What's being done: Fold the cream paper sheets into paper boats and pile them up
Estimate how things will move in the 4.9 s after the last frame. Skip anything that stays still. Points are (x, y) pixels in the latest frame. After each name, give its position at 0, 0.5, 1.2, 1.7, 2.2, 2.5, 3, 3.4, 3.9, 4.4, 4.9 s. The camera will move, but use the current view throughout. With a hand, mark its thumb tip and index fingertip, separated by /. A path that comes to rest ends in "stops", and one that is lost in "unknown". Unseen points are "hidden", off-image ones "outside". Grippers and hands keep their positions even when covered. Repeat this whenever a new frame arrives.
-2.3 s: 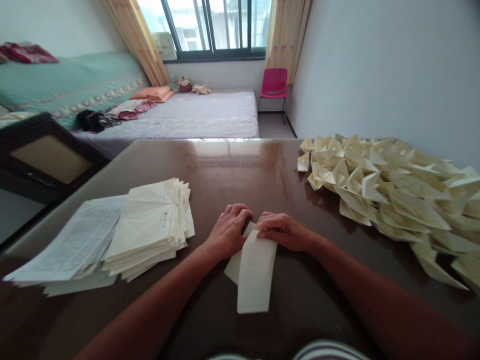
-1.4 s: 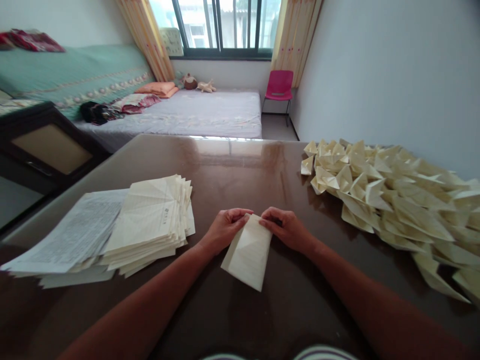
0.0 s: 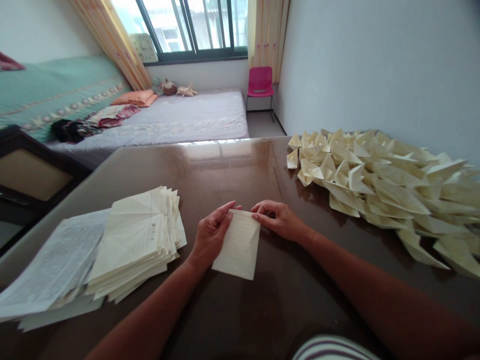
cream paper sheet: (239, 244) (242, 240) (248, 216) (246, 219) (246, 210) (249, 212) (248, 205) (247, 215) (249, 215) (247, 212) (245, 212)
left hand: (234, 213)/(235, 203) (232, 214)/(232, 201) (243, 221)/(242, 210) (234, 219)/(231, 203) (230, 213)/(229, 198) (229, 219)/(234, 216) (245, 230)/(246, 217) (238, 225)/(245, 220) (244, 237)/(251, 232) (233, 233)/(241, 232) (230, 230)/(237, 228)
right hand: (254, 217)/(259, 222) (255, 217)/(253, 211) (257, 211)/(253, 207) (260, 207)/(266, 211) (263, 204)/(267, 207) (266, 206)/(265, 193) (263, 207)/(259, 205) (271, 214)/(258, 203) (265, 223)/(262, 228) (257, 204)/(262, 208) (252, 204)/(258, 207)

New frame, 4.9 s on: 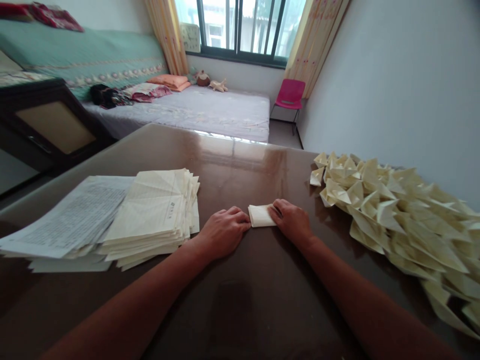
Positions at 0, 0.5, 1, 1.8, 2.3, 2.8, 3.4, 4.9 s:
cream paper sheet: (263, 215) (264, 215) (265, 215) (265, 215) (261, 208) (276, 217) (258, 209) (256, 209)
left hand: (246, 228)/(253, 229) (266, 252)/(267, 222) (266, 251)/(268, 225) (260, 239)/(257, 230) (257, 227)/(248, 227) (255, 224)/(263, 216) (256, 228)/(257, 226) (251, 231)/(256, 226)
right hand: (271, 209)/(275, 213) (271, 207)/(275, 212) (275, 209)/(271, 198) (286, 232)/(280, 220) (276, 210)/(273, 209) (280, 198)/(280, 206) (266, 237)/(264, 230) (267, 217)/(273, 222)

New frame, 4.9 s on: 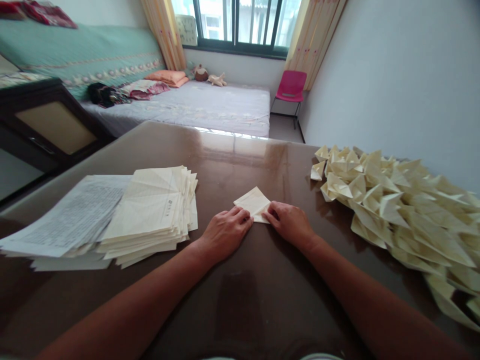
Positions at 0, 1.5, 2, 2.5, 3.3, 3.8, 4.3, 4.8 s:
left hand: (249, 227)/(255, 222) (246, 223)/(254, 202) (249, 224)/(254, 218) (251, 221)/(248, 223) (247, 211)/(246, 208) (246, 211)/(246, 209) (263, 244)/(262, 211) (264, 244)/(269, 219)
right hand: (266, 213)/(272, 218) (275, 211)/(266, 207) (273, 210)/(262, 207) (266, 224)/(263, 224) (259, 215)/(263, 218) (258, 213)/(264, 217) (263, 214)/(264, 216) (276, 203)/(266, 204)

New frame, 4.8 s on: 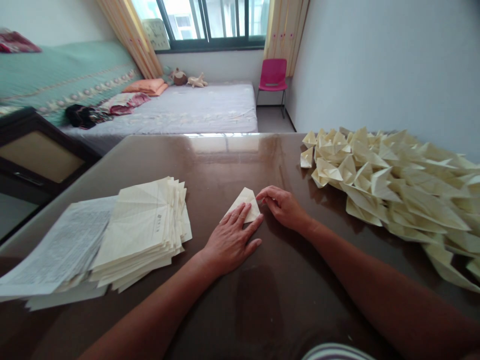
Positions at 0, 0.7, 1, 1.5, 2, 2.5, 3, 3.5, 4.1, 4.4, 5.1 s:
cream paper sheet: (247, 205) (248, 204) (246, 203) (239, 224) (241, 244) (248, 235) (254, 228) (252, 213) stops
left hand: (261, 242)/(263, 216) (251, 227)/(254, 210) (247, 222)/(249, 214) (238, 206)/(245, 193) (238, 223)/(241, 211) (236, 218)/(237, 210) (243, 223)/(249, 216) (245, 225)/(249, 213) (239, 224)/(244, 213) (249, 231)/(250, 216) (243, 224)/(247, 219)
right hand: (267, 199)/(258, 201) (256, 206)/(253, 196) (254, 212)/(251, 199) (256, 229)/(242, 225) (256, 224)/(260, 225) (265, 257)/(253, 230) (263, 214)/(254, 211) (263, 209)/(257, 204) (253, 227)/(252, 209) (254, 223)/(249, 208) (260, 220)/(254, 216)

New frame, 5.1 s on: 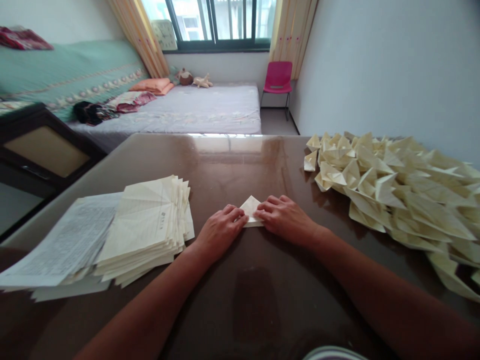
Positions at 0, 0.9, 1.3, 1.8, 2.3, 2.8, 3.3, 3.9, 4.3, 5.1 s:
cream paper sheet: (251, 212) (254, 210) (254, 211) (254, 211) (253, 211) (255, 212) (254, 212) (255, 211) (258, 198) (249, 213)
left hand: (245, 225)/(249, 220) (256, 228)/(263, 217) (256, 230)/(260, 217) (252, 229)/(255, 217) (245, 229)/(252, 216) (251, 228)/(252, 217) (252, 229)/(254, 215) (252, 229)/(254, 215) (253, 230)/(262, 212) (239, 215)/(242, 209)
right hand: (262, 221)/(256, 217) (263, 207)/(270, 208) (265, 209)/(265, 208) (274, 224)/(270, 223) (268, 226)/(265, 223) (278, 211)/(278, 214) (269, 212)/(274, 211) (270, 211)/(274, 212) (263, 214)/(266, 216) (261, 222)/(252, 215)

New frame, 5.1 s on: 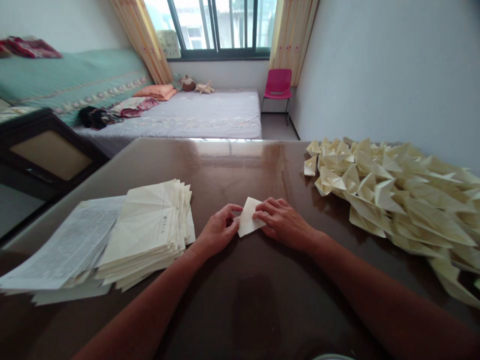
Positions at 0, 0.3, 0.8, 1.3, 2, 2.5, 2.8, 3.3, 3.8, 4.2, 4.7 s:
left hand: (241, 219)/(244, 213) (253, 230)/(253, 219) (242, 216)/(244, 215) (242, 218)/(246, 212) (252, 230)/(258, 219) (239, 230)/(243, 222) (246, 233)/(252, 222) (247, 226)/(252, 218) (252, 229)/(265, 218) (254, 232)/(264, 224) (252, 232)/(264, 222)
right hand: (262, 226)/(253, 219) (259, 225)/(257, 224) (268, 206)/(270, 210) (267, 205)/(274, 208) (264, 222)/(259, 218) (282, 215)/(278, 214) (273, 220)/(267, 216) (271, 210)/(271, 212) (270, 220)/(273, 209) (272, 221)/(273, 216) (271, 218)/(270, 217)

